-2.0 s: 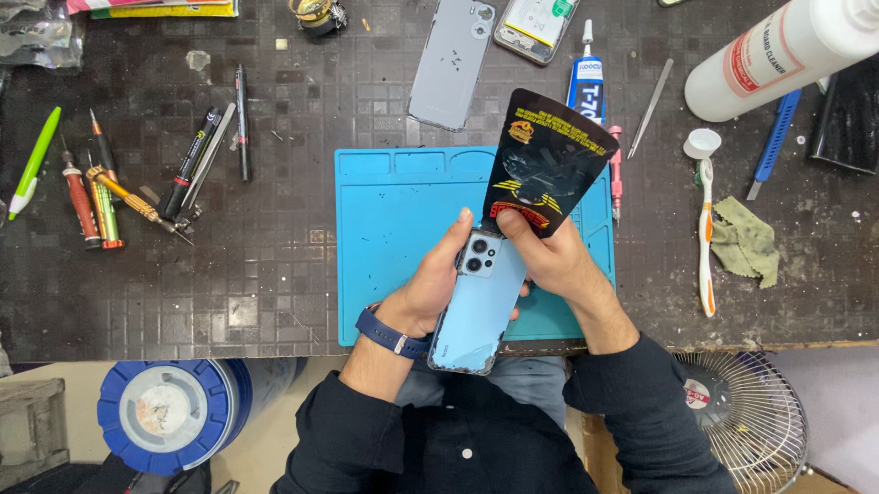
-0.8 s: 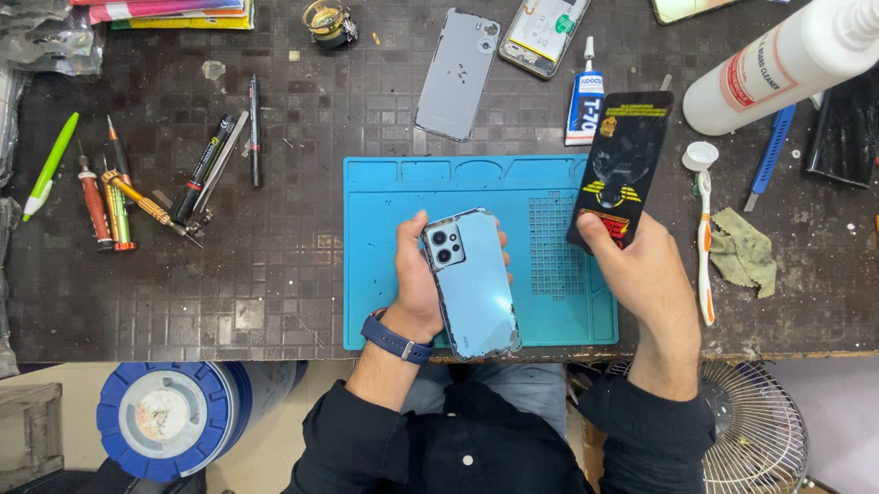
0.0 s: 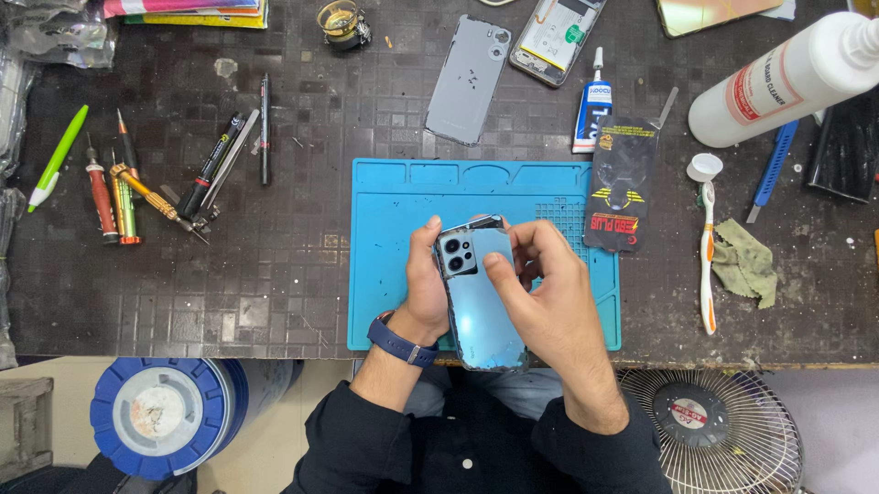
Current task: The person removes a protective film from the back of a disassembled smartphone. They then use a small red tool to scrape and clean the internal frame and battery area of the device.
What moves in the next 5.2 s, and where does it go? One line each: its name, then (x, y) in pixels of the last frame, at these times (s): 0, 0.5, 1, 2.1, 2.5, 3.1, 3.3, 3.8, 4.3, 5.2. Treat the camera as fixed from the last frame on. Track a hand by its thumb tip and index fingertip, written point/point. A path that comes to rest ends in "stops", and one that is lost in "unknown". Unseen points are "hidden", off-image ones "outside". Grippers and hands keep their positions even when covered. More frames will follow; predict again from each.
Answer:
light blue smartphone: (478, 288) (473, 282) (465, 266) (462, 274) (463, 274) (465, 258) (474, 269) (473, 273) (476, 287) (481, 278)
blue phone back cover with dark inside: (483, 298) (482, 308) (451, 298) (422, 316) (417, 322) (509, 319) (682, 253) (674, 240) stops
left hand: (431, 216)/(502, 225) (433, 218)/(503, 226) (424, 211)/(493, 220) (397, 218)/(466, 210) (390, 220)/(457, 209) (388, 209)/(469, 194) (405, 206)/(486, 201) (402, 212)/(454, 194) (402, 264)/(422, 244) (449, 324)/(410, 231)
right hand: (489, 256)/(501, 250) (487, 261)/(491, 252) (436, 319)/(459, 274) (438, 380)/(444, 354) (426, 398)/(426, 376) (546, 365)/(570, 345) (675, 304)/(695, 308) (530, 335)/(571, 301) (551, 321)/(553, 290) (574, 246)/(637, 204)

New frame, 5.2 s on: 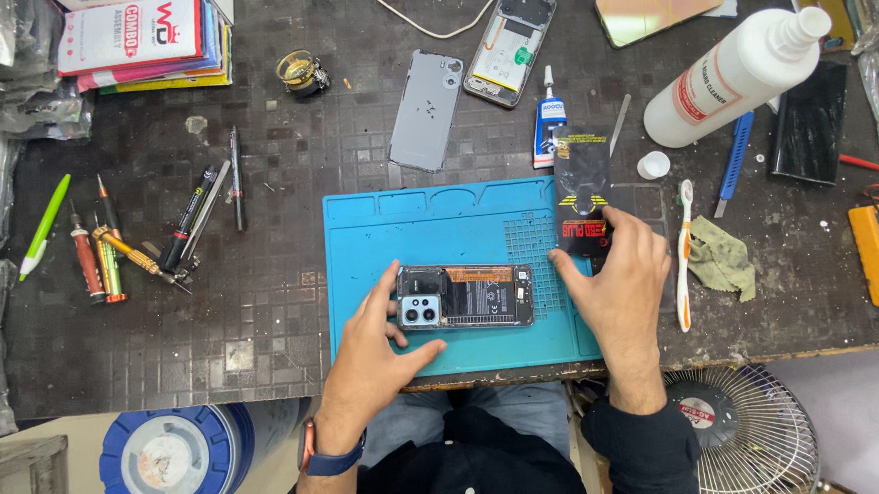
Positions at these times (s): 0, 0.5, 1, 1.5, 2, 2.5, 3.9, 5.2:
black printed plastic card: (582, 191) (695, 234) (730, 238) (730, 236) (726, 238) (762, 239) stops
white and orange toothbrush: (684, 254) (684, 254) (684, 254) (684, 254) (684, 254) (718, 239) (688, 253) (688, 253)
left hand: (439, 347)/(393, 258) (446, 340)/(402, 267) (438, 342)/(401, 276) (428, 347)/(403, 292) stops
right hand: (556, 255)/(611, 209) (692, 293)/(744, 271) (697, 308)/(731, 300) (693, 314)/(725, 300) (645, 306)/(678, 295) (689, 295)/(713, 277) (725, 294)/(766, 287) (628, 258)/(644, 242)

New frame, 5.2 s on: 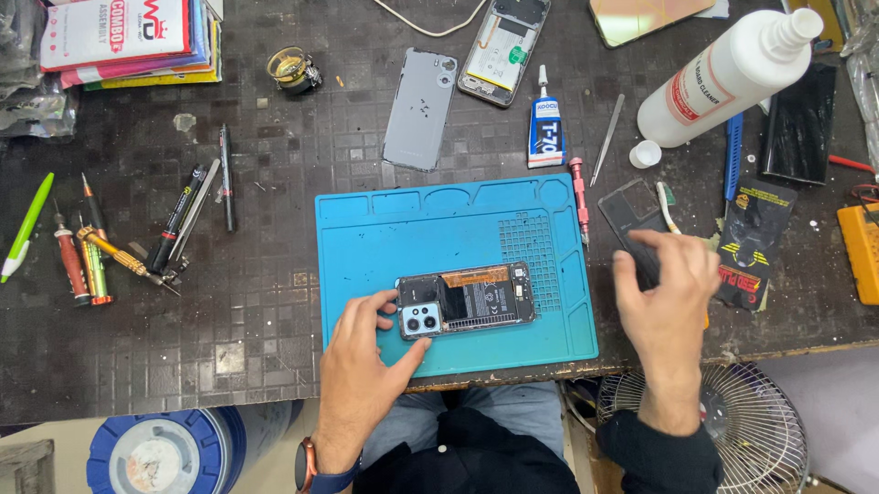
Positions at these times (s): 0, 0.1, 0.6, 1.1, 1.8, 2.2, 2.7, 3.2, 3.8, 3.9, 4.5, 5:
pinkish-red precision screwdriver: (580, 202) (580, 202) (578, 195) (594, 218) (611, 51) (504, 75) (494, 252) (467, 271) (449, 274) (455, 274) stops
left hand: (425, 343)/(393, 293) (425, 341)/(391, 291) (425, 345)/(392, 294) (433, 340)/(395, 289) (680, 472)/(666, 470) (622, 468)/(612, 454) (466, 363)/(423, 284) (446, 343)/(416, 271) (448, 349)/(418, 277) stops
right hand: (622, 258)/(637, 242) (592, 233)/(601, 215) (578, 214)/(589, 197) (587, 232)/(608, 218) (568, 46)/(596, 36) (475, 78)/(502, 45) (478, 269)/(515, 223) (459, 283)/(473, 252) (456, 279)/(450, 265) (456, 280)/(459, 266) (451, 290)/(469, 274) (457, 288)/(473, 266)

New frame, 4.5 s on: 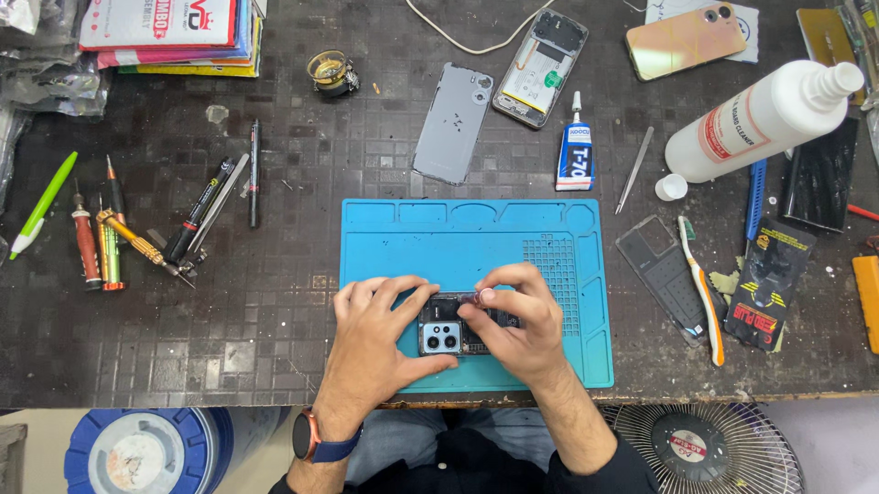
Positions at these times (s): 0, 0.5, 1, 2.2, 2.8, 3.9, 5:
pinkish-red precision screwdriver: (478, 298) (477, 293) (481, 301) (483, 294) (480, 296) (483, 316) (478, 314)
left hand: (452, 368)/(432, 291) (455, 367)/(435, 290) (454, 369)/(434, 292) (456, 368)/(435, 291) (444, 339)/(430, 298) (436, 328)/(428, 307) (433, 327)/(427, 308)
right hand: (465, 305)/(488, 290) (471, 303)/(492, 283) (471, 314)/(494, 295) (471, 304)/(496, 283) (474, 308)/(513, 274) (468, 327)/(488, 309) (469, 322)/(488, 306)

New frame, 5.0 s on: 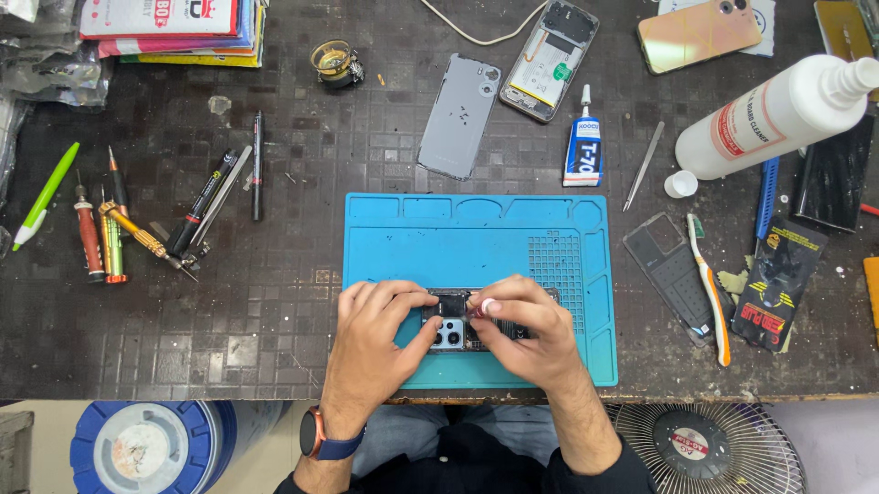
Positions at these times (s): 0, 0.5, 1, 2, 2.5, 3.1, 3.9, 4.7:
pinkish-red precision screwdriver: (482, 310) (484, 311) (480, 312) (481, 306) (476, 310) (470, 294) (424, 291) (434, 281)
left hand: (437, 322)/(430, 304) (438, 323)/(429, 303) (437, 321)/(429, 302) (437, 322)/(428, 303) (444, 333)/(433, 313) (414, 304)/(407, 277) (441, 326)/(422, 292) (448, 335)/(425, 287)
right hand: (473, 318)/(492, 302) (473, 326)/(497, 307) (470, 319)/(490, 301) (470, 317)/(494, 291) (481, 316)/(503, 283) (462, 300)/(485, 273) (423, 300)/(428, 281) (430, 297)/(442, 272)

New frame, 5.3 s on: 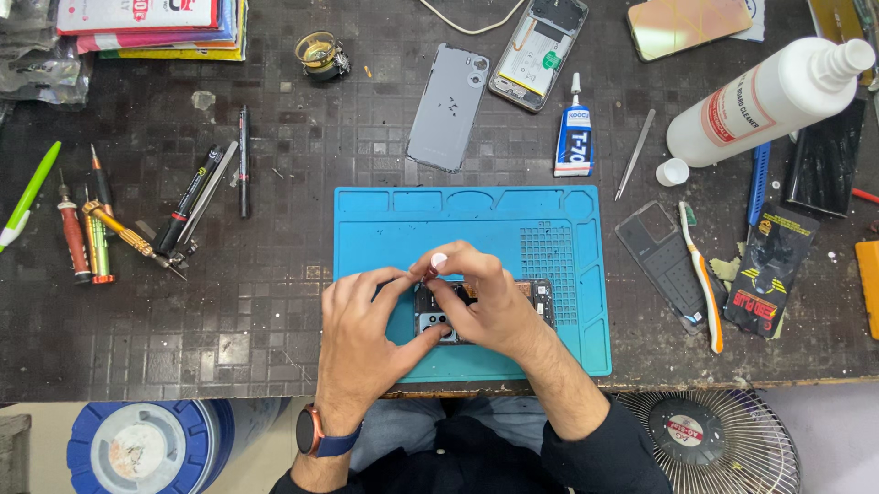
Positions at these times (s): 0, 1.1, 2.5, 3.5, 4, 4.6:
left hand: (443, 331)/(416, 281) (431, 318)/(417, 281) (410, 302)/(401, 293) (408, 301)/(402, 285) stops
right hand: (428, 286)/(441, 259) (423, 296)/(442, 266) (444, 279)/(466, 246) (432, 286)/(449, 258) stops

